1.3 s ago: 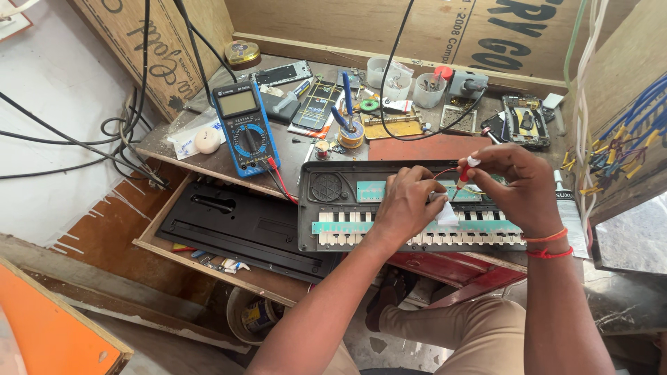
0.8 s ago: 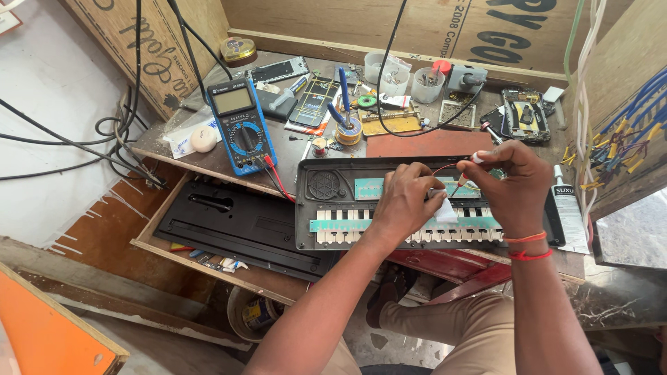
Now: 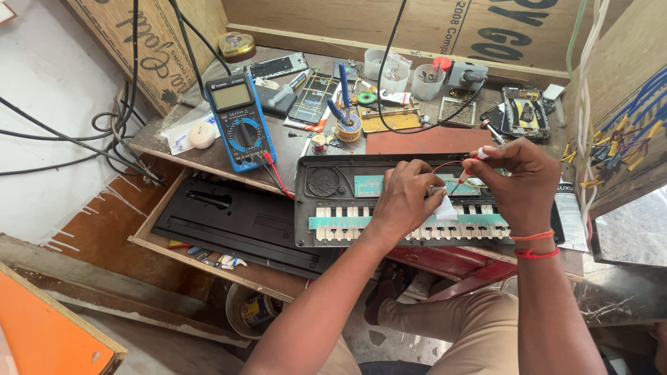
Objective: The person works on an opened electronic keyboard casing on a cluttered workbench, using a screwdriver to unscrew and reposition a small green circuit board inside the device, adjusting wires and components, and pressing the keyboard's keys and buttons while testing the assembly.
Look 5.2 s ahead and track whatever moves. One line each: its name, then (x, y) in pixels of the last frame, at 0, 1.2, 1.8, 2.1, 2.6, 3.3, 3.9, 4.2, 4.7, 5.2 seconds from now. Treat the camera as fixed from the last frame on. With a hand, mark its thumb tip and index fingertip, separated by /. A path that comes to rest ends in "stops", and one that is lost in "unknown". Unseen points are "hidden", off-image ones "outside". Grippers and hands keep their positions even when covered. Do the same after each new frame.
small red and white screwdriver: (466, 171) (474, 172) (470, 171) (470, 166) (475, 170) (473, 173) (472, 169) (474, 172) (514, 156) (517, 170)
right hand: (471, 160)/(486, 157) (468, 161)/(497, 158) (470, 162)/(491, 155) (467, 167)/(491, 153) (472, 159)/(501, 158) (474, 160)/(497, 162) (478, 165)/(494, 158) (471, 163)/(498, 165) (511, 152)/(543, 150) (519, 163)/(548, 159)

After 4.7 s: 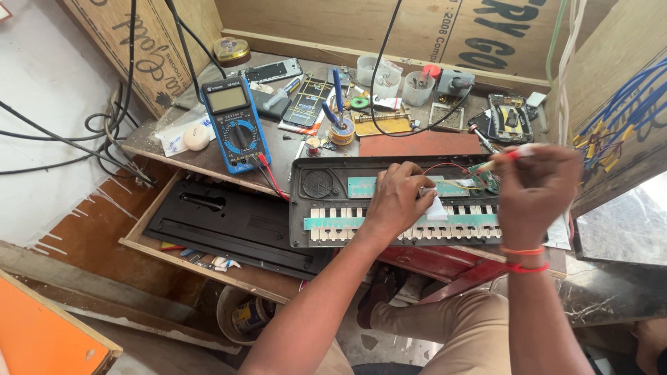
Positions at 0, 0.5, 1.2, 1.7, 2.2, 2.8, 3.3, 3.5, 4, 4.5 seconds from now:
small red and white screwdriver: (500, 159) (503, 173) (494, 172) (492, 169) (499, 169) (505, 177) (500, 182) (495, 192) (480, 169) (479, 171)
right hand: (498, 155)/(527, 154) (505, 167)/(532, 163) (492, 170)/(516, 161) (495, 168)/(517, 159) (507, 162)/(530, 162) (519, 174)/(541, 175) (510, 182)/(531, 182) (494, 185)/(520, 194) (473, 170)/(489, 164) (476, 153)/(493, 152)

